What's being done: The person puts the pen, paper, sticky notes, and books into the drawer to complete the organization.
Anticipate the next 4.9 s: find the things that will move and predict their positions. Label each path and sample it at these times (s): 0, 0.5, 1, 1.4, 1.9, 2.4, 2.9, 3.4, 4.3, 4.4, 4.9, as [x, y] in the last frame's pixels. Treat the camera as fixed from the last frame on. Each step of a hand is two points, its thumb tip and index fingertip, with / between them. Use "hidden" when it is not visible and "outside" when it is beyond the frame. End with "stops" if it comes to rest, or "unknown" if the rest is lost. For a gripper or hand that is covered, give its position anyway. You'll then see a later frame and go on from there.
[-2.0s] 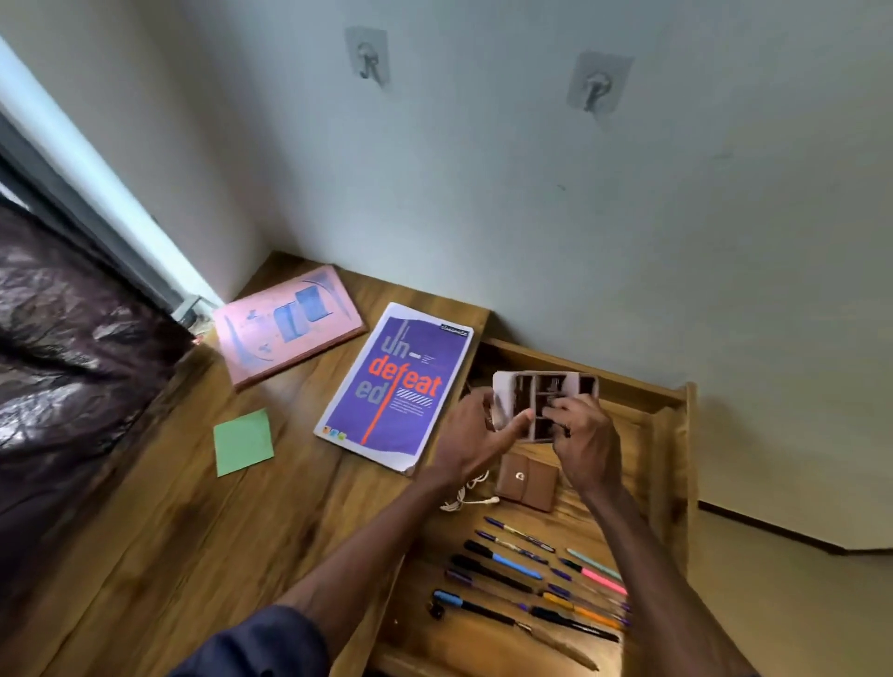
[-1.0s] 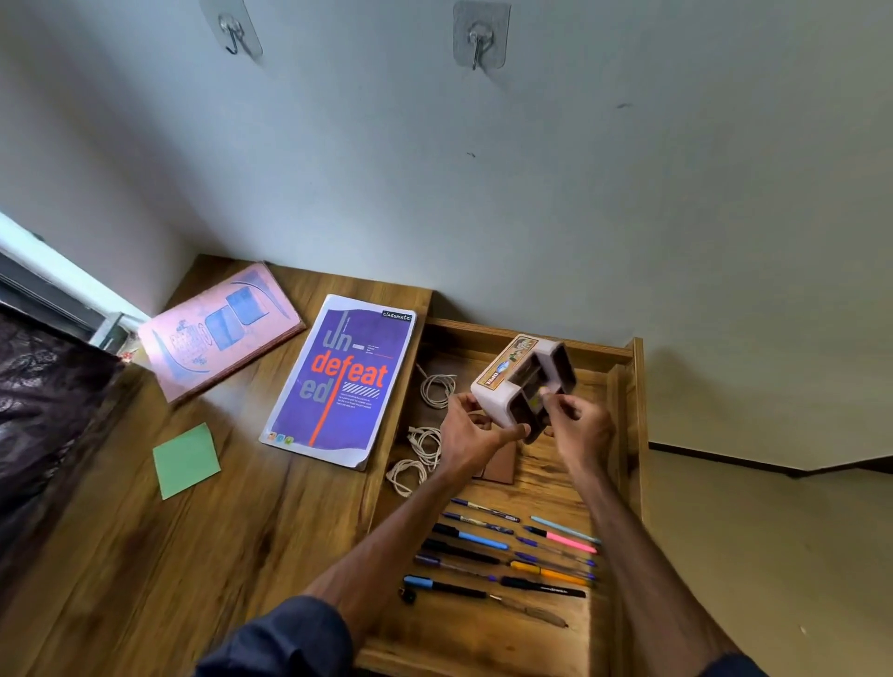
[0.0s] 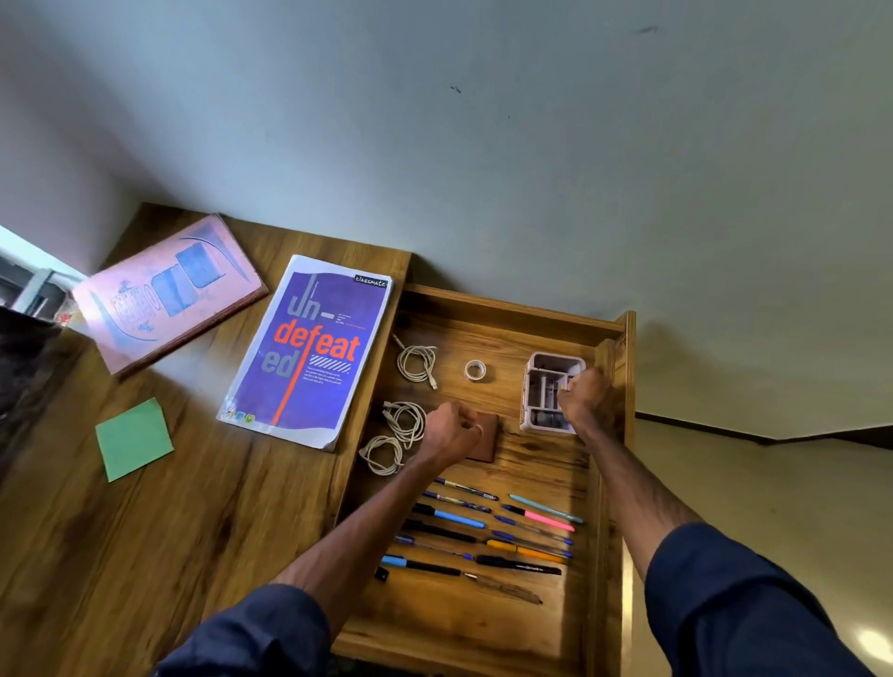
wooden desk drawer: [486, 472] [486, 472] [486, 472] [486, 472] [486, 472] [486, 472] [487, 473] [443, 453] [365, 408] [370, 399] [369, 408]
left hand: [476, 430]/[475, 421] [481, 426]/[484, 421] [482, 470]/[485, 462] [540, 532]/[538, 524] [712, 585]/[720, 583] [686, 540]/[689, 541] [611, 543]/[632, 553] [513, 542]/[537, 516] [330, 520]/[330, 506] [339, 517]/[335, 508] [340, 562]/[341, 545]
right hand: [565, 394]/[576, 388] [576, 388]/[584, 387] [581, 444]/[588, 430] [591, 500]/[590, 479] [753, 537]/[738, 521] [695, 514]/[684, 505] [622, 482]/[617, 489] [539, 452]/[527, 465] [344, 404]/[368, 424] [344, 404]/[367, 423] [340, 473]/[352, 478]

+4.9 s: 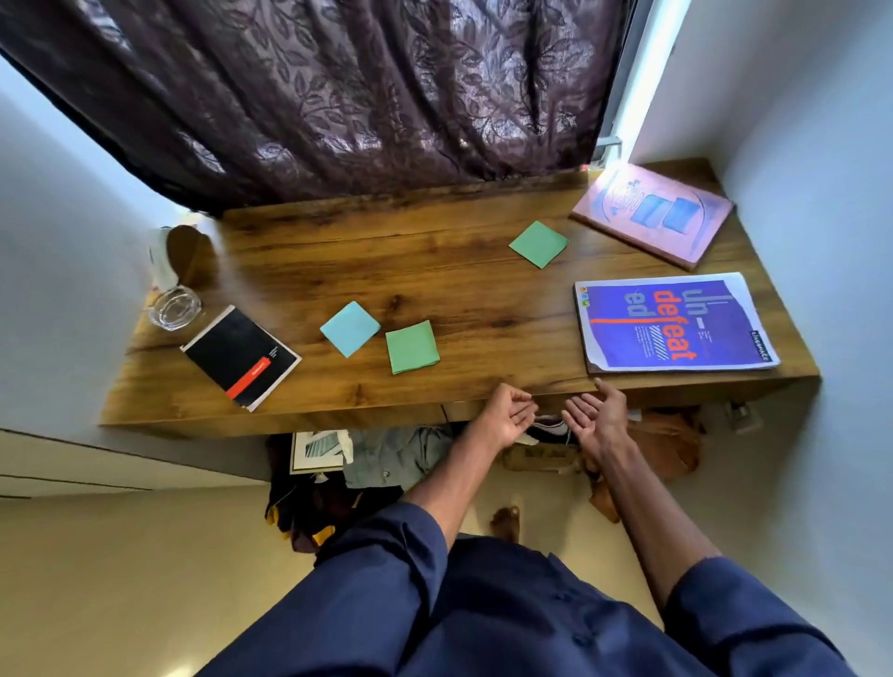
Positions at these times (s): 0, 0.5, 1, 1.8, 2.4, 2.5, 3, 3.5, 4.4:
wooden desk drawer: [286, 423] [286, 423] [286, 423] [252, 426] [285, 440] [287, 441] [266, 448] [241, 514] [216, 608]
left hand: [531, 404]/[543, 400] [410, 520]/[418, 509] [281, 463]/[303, 469] [242, 421]/[266, 419] [240, 461]/[273, 463] [258, 472]/[276, 485] [254, 486]/[264, 461] [230, 590]/[235, 592] outside
right hand: [590, 381]/[577, 395] [474, 484]/[461, 482] [371, 462]/[363, 469] [369, 410]/[346, 415] [357, 457]/[333, 466] [327, 469]/[312, 480] [286, 470]/[293, 459] [267, 595]/[277, 590] outside

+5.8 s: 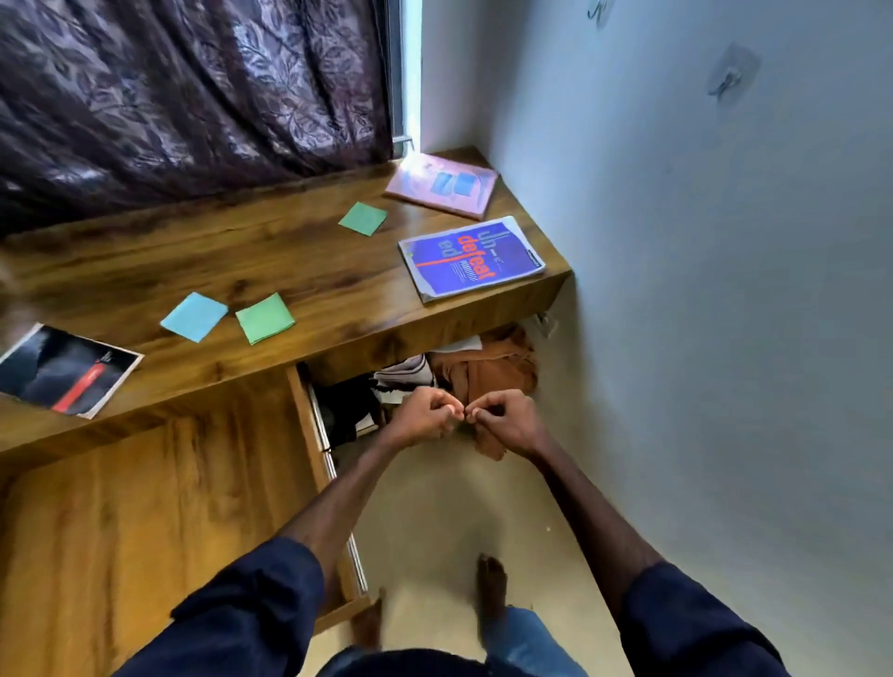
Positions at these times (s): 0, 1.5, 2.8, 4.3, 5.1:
purple 'undefeated' notebook: [472, 258] [471, 280] [406, 381] [138, 525] [93, 545]
left hand: [450, 412]/[460, 416] [453, 241]/[430, 221] [403, 357]/[396, 359] [27, 565]/[21, 553] outside
right hand: [476, 416]/[469, 416] [479, 270]/[476, 266] [470, 362]/[464, 346] [134, 550]/[136, 541] [20, 597]/[77, 557]

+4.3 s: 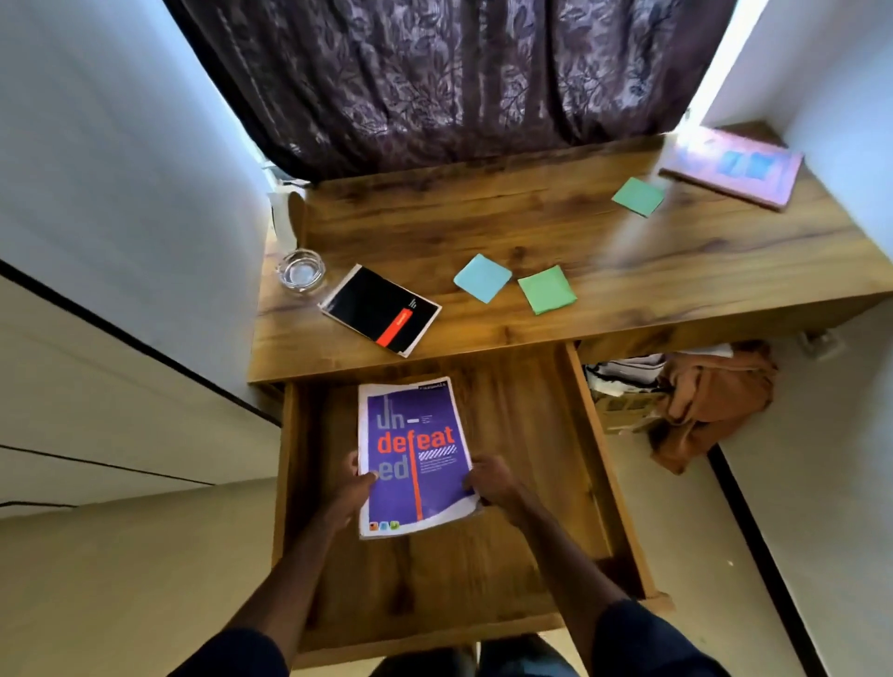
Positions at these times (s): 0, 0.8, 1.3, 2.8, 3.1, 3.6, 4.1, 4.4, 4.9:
purple 'undefeated' notebook: [414, 455] [362, 458] [363, 441] stops
pink book with blue print: [731, 166] [731, 166] [731, 166] [731, 166] [731, 166] [731, 166] [729, 167] [720, 176] [739, 208]
left hand: [383, 473]/[369, 460] [323, 497]/[329, 471] [351, 483]/[359, 465] outside [883, 315]/[870, 305] [781, 236]/[765, 224] [732, 236]/[714, 198] [729, 235]/[712, 196] [752, 211]/[721, 190]
right hand: [468, 486]/[460, 477] [364, 495]/[393, 473] [410, 478]/[424, 456] outside outside [846, 239]/[830, 222] [772, 155]/[789, 133] [762, 158]/[782, 130] [766, 200]/[817, 181]

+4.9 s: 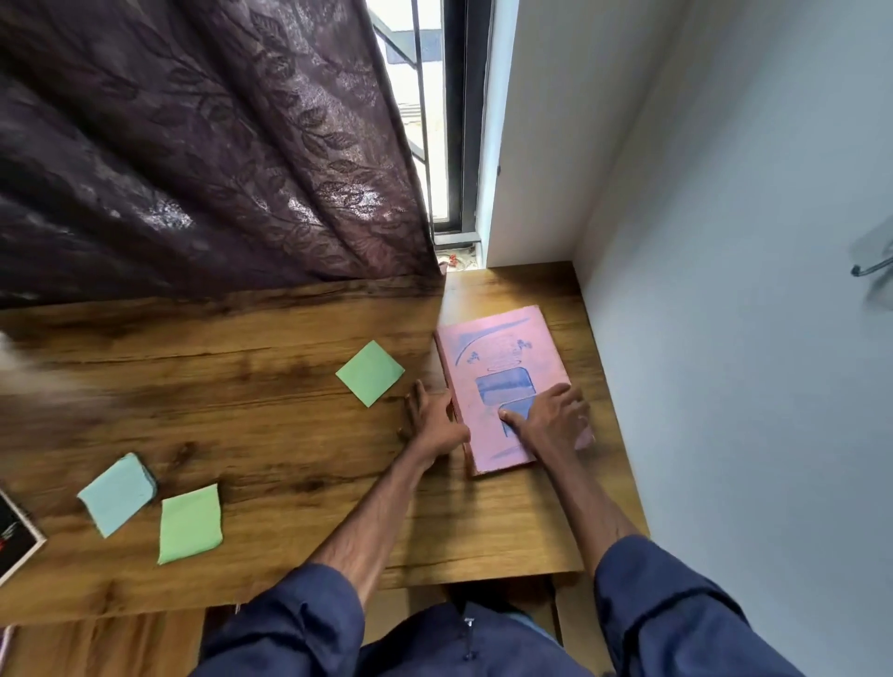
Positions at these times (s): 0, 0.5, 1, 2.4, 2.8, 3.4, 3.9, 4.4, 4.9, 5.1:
pink book with blue print: [508, 388] [484, 427] [380, 506] outside outside outside outside outside stops
black notepad with red stripe: [14, 537] [14, 537] [14, 537] [14, 537] [14, 537] [14, 537] [14, 537] [14, 537] outside outside
left hand: [473, 432]/[457, 386] [445, 446]/[419, 418] [299, 564]/[288, 516] outside outside outside outside outside outside outside
right hand: [499, 414]/[572, 389] [473, 460]/[520, 453] [406, 594]/[411, 564] outside outside outside outside outside outside outside

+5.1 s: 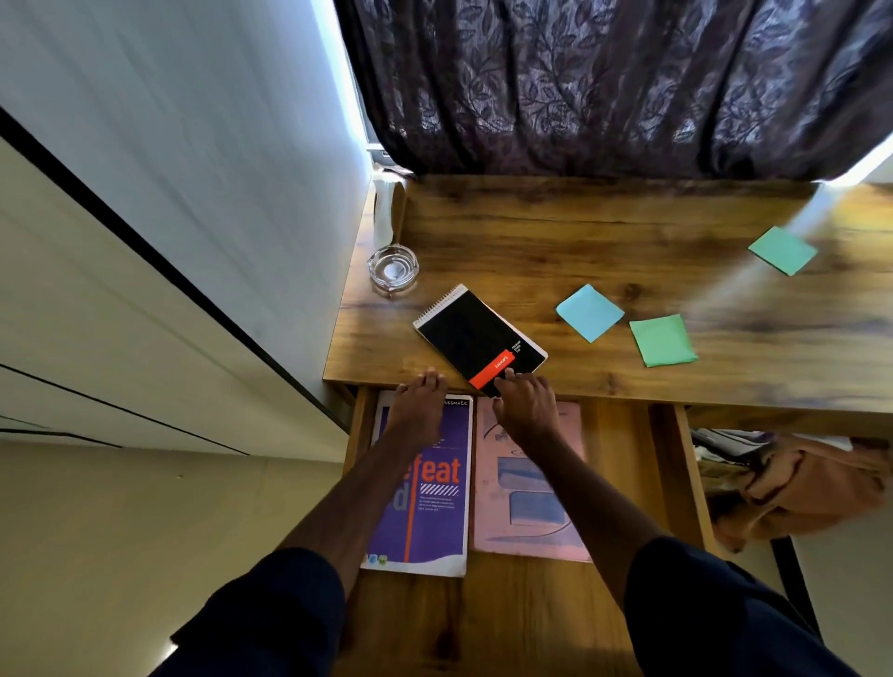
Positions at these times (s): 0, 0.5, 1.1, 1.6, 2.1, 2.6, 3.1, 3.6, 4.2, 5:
black notepad with red stripe: [480, 339] [477, 380] [576, 486] [635, 466] stops
left hand: [439, 434]/[442, 370] [493, 396]/[498, 407] [579, 494]/[560, 490] [558, 506]/[555, 509] [557, 519]/[556, 527] [569, 537]/[569, 545] [620, 568]/[615, 564] [755, 582]/[744, 569] [620, 357]/[612, 358] [598, 322]/[565, 288]
right hand: [496, 393]/[497, 378] [502, 444]/[499, 432] [613, 539]/[611, 544] [661, 520]/[664, 518] [619, 540]/[639, 525] [630, 547]/[644, 529] [684, 585]/[675, 567] [817, 590]/[800, 575] [727, 390]/[731, 373] [693, 332]/[696, 343]

